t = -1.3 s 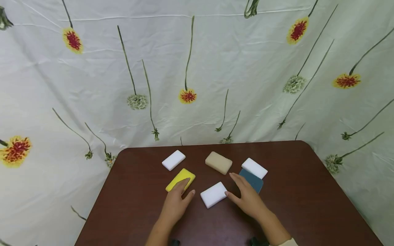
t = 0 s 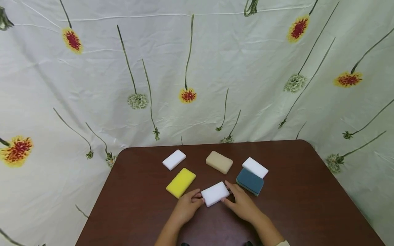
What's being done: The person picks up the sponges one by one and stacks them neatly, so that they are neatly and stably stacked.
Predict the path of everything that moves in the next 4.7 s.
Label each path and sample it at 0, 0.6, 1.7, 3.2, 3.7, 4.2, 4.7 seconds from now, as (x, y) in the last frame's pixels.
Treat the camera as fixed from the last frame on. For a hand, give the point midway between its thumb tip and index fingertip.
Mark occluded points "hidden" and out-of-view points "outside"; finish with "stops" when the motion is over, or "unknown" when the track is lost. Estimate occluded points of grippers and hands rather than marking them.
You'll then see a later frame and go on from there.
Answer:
right hand: (215, 189) (215, 190) (215, 189) (245, 177) (250, 181) stops

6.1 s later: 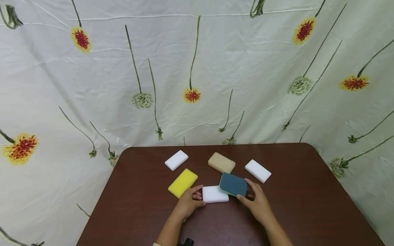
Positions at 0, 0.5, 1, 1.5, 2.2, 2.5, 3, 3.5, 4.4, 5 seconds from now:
white sponge: (215, 194) (214, 196) (213, 200) (214, 202) hidden hidden hidden hidden hidden hidden
blue scouring sponge: (233, 185) (225, 188) (219, 189) (216, 190) stops
right hand: (233, 185) (225, 188) (218, 189) (216, 189) (215, 189) (215, 190) (215, 190) (215, 190) (231, 178) (243, 173)

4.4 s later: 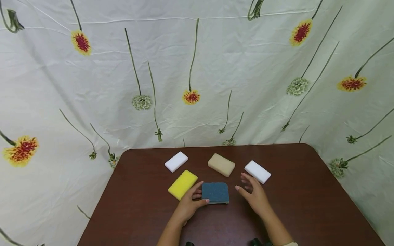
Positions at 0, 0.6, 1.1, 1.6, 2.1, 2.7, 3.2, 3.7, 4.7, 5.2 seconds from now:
right hand: (230, 179) (243, 174) (253, 172) (259, 172) (260, 176) (259, 178) (258, 177) (258, 177) (258, 175) (253, 175)

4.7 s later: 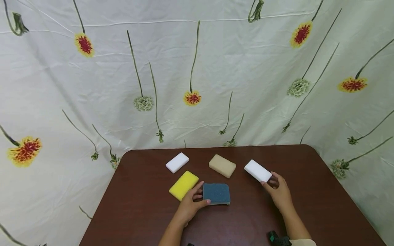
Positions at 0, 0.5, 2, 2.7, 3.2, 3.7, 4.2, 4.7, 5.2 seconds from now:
blue scouring sponge: (217, 193) (216, 193) (216, 199) (218, 202) stops
white sponge: (258, 171) (252, 172) (221, 189) (217, 191) stops
right hand: (259, 176) (253, 176) (224, 188) (220, 189) (219, 190) (219, 190) (219, 190) (220, 186) (224, 176)

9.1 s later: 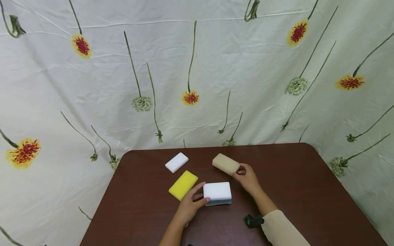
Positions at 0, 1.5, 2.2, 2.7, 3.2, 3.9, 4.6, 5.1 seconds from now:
tan sponge: (226, 164) (225, 169) (223, 182) (219, 187) stops
left hand: (199, 189) (199, 189) (199, 189) (200, 188) (200, 189) (200, 186) (200, 185) (194, 182)
right hand: (227, 168) (228, 172) (226, 182) (223, 185) stops

